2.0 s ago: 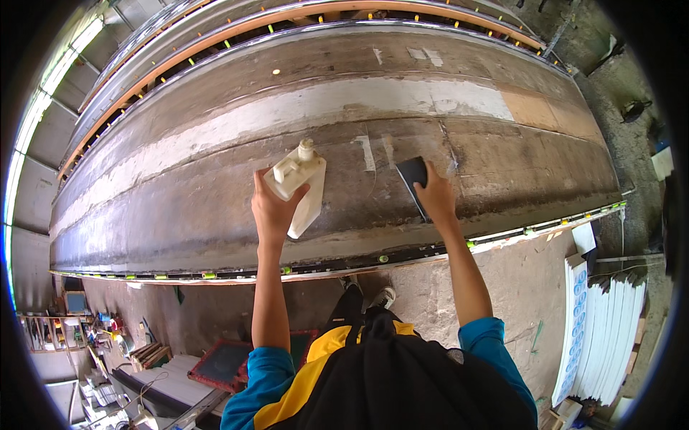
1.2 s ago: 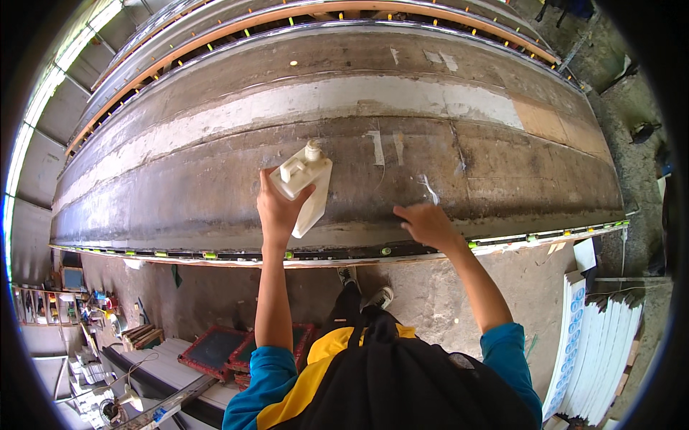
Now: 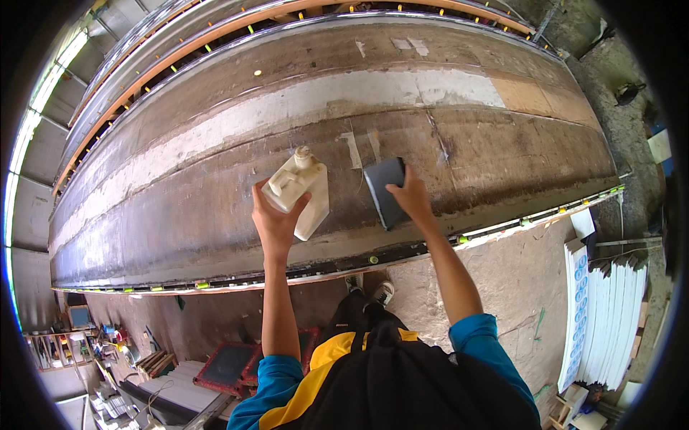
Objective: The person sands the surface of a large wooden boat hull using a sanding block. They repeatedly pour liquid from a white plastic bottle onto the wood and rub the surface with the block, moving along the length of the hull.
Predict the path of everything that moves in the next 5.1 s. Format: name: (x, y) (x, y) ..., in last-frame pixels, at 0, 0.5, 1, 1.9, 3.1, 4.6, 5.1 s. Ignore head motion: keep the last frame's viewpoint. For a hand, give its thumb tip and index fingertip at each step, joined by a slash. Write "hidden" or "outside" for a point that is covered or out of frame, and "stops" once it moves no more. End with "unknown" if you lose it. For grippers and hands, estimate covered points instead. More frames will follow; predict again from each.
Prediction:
white plastic jug: (300, 190) (311, 164) (322, 156) (334, 174) (294, 161) (342, 128) (351, 136)
dark flat sanding block: (386, 191) (417, 186) (390, 183) (469, 174) (456, 145) (451, 137) (454, 161)
left hand: (308, 195)/(276, 181) (319, 170)/(288, 153) (328, 160)/(297, 144) (342, 178)/(306, 165) (306, 163)/(269, 164) (352, 131)/(318, 126) (361, 140)/(326, 132)
right hand: (388, 187)/(407, 167) (414, 195)/(419, 188) (392, 179)/(414, 162) (470, 168)/(483, 155) (454, 137)/(469, 125) (453, 132)/(464, 121) (456, 160)/(473, 151)

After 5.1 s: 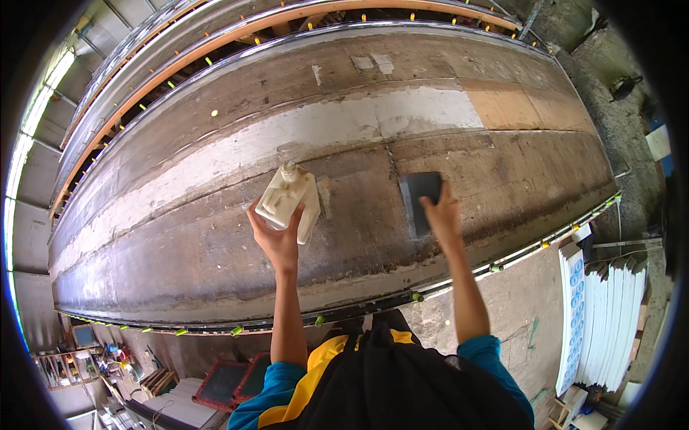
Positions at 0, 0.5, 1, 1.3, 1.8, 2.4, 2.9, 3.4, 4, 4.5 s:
white plastic jug: (291, 200) (295, 210) (296, 224) (296, 238) (312, 268) (319, 279) (320, 276) (310, 256) (299, 222) (333, 205)
dark flat sanding block: (421, 201) (390, 233) (399, 206) (409, 273) (397, 211) (406, 253) (386, 228) (416, 207) (355, 187) (452, 170)
left hand: (300, 205)/(266, 197) (305, 217)/(271, 204) (307, 229)/(271, 218) (308, 245)/(269, 240) (327, 272)/(285, 271) (334, 279)/(291, 281) (336, 277)/(293, 280) (320, 261)/(284, 256) (305, 229)/(275, 216) (340, 227)/(308, 203)
right hand: (422, 202)/(444, 188) (402, 233)/(424, 214) (420, 213)/(411, 197) (431, 274)/(414, 264) (412, 218)/(403, 208) (420, 252)/(408, 247) (386, 222)/(398, 197) (415, 204)/(427, 182) (357, 182)/(368, 153) (458, 166)/(475, 155)

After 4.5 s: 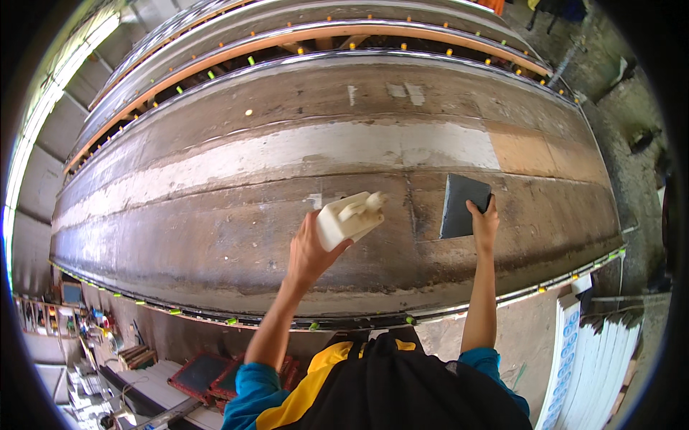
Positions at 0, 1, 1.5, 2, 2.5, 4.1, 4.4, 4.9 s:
white plastic jug: (348, 219) (452, 217) (431, 178) (409, 191) (339, 181) (312, 201) (331, 191) (343, 188)
dark flat sanding block: (463, 205) (547, 238) (549, 234) (484, 189) (449, 191) (431, 183) (445, 184) (433, 184)
left hand: (350, 241)/(324, 213) (458, 232)/(471, 204) (441, 191)/(446, 160) (414, 198)/(392, 169) (348, 192)/(317, 174) (324, 208)/(292, 197) (335, 187)/(309, 183) (351, 187)/(322, 181)
right hand: (469, 203)/(487, 194) (555, 238)/(559, 235) (557, 234)/(562, 232) (484, 194)/(494, 177) (448, 186)/(462, 168) (429, 178)/(440, 169) (446, 174)/(457, 165) (435, 176)/(449, 165)

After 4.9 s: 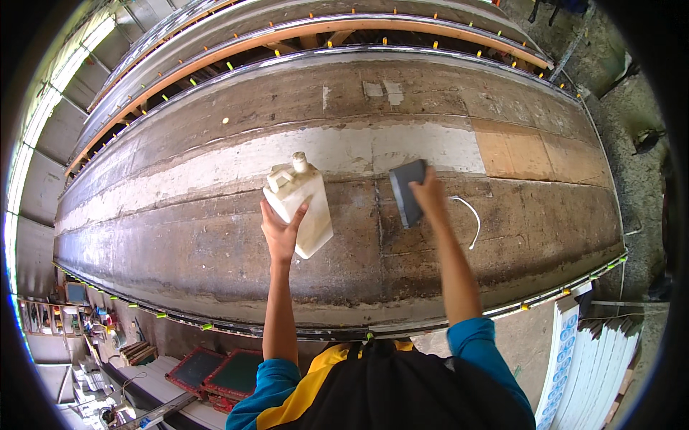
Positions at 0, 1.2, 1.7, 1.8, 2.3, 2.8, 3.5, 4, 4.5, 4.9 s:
white plastic jug: (300, 204) (286, 230) (271, 229) (271, 226) (276, 211) (306, 212) (307, 229) (324, 250) (347, 268) (345, 270)
dark flat sanding block: (408, 191) (389, 241) (385, 201) (388, 199) (441, 189) (419, 198) (412, 237) (446, 242) (440, 258) (470, 233)
left hand: (306, 203)/(281, 197) (292, 234)/(268, 224) (277, 232)/(253, 221) (275, 230)/(253, 219) (282, 216)/(259, 202) (312, 220)/(289, 203) (315, 239)/(290, 220) (334, 261)/(302, 243) (357, 276)/(325, 264) (356, 275)/(323, 264)
right hand: (410, 183)/(426, 169) (399, 247)/(395, 230) (384, 191)/(403, 173) (389, 191)/(406, 171) (437, 183)/(449, 167) (430, 211)/(424, 194) (420, 248)/(422, 237) (449, 257)/(454, 240) (429, 258)/(434, 251) (462, 232)/(468, 220)

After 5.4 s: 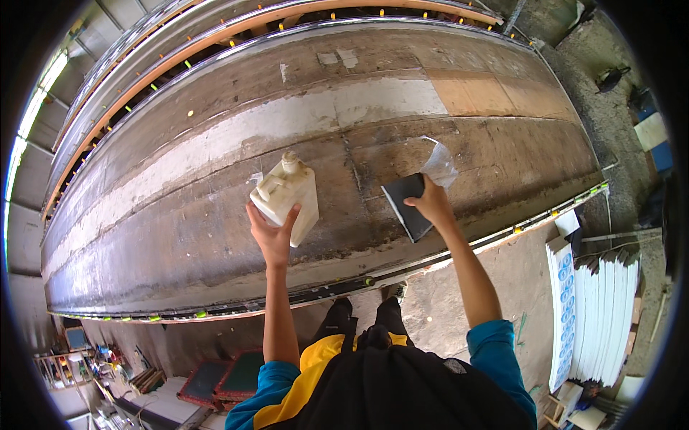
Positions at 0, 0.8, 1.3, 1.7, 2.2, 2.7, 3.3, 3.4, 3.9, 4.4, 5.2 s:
white plastic jug: (287, 198) (292, 187) (309, 190) (307, 188) (296, 185) (304, 176) (289, 180) (286, 180) (280, 187) stops
dark flat sanding block: (409, 204) (393, 216) (407, 229) (403, 227) (390, 165) (432, 147) (382, 170) (355, 195) (435, 157) (407, 160) (395, 173)
left hand: (297, 204)/(267, 195) (298, 195)/(271, 178) (315, 198)/(288, 177) (314, 197)/(286, 179) (306, 192)/(276, 181) (314, 181)/(281, 174) (299, 187)/(269, 178) (296, 187)/(266, 178) (291, 195)/(260, 184) (290, 201)/(259, 189) (294, 197)/(261, 189)
right hand: (407, 202)/(418, 179) (399, 231)/(402, 212) (423, 241)/(418, 227) (420, 237)/(417, 223) (388, 163)/(393, 151) (424, 144)/(427, 132) (381, 176)/(379, 159) (362, 199)/(356, 180) (435, 160)/(441, 137) (404, 167)/(405, 147) (392, 169)/(405, 146)

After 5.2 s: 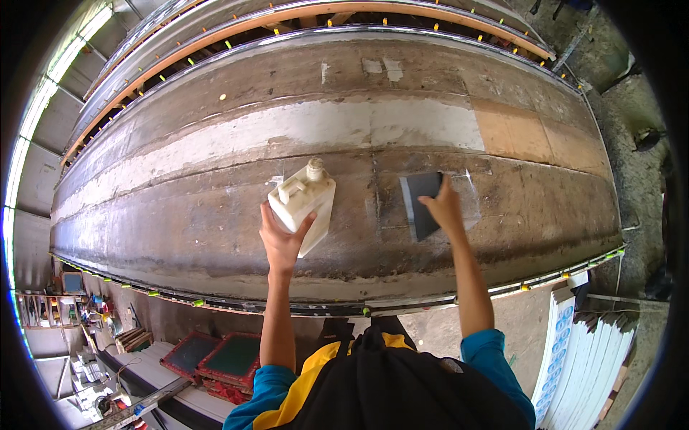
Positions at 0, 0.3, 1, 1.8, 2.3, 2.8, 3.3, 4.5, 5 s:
white plastic jug: (304, 204) (314, 193) (329, 184) (340, 170) (317, 157) (306, 165) (300, 164) (307, 172) (301, 207)
dark flat sanding block: (422, 204) (432, 178) (396, 165) (443, 158) (456, 172) (425, 171) (387, 175) (440, 168) (399, 215)
left hand: (314, 214)/(282, 198) (325, 202)/(291, 188) (339, 193)/(303, 180) (348, 180)/(317, 160) (325, 167)/(296, 150) (314, 174)/(286, 158) (310, 174)/(280, 159) (317, 180)/(284, 164) (312, 214)/(279, 199)
right hand: (420, 200)/(438, 178) (432, 168)/(452, 152) (396, 159)/(412, 134) (441, 155)/(445, 151) (453, 163)/(458, 160) (411, 155)/(420, 160) (384, 175)/(379, 155) (439, 163)/(450, 137) (400, 218)/(394, 197)

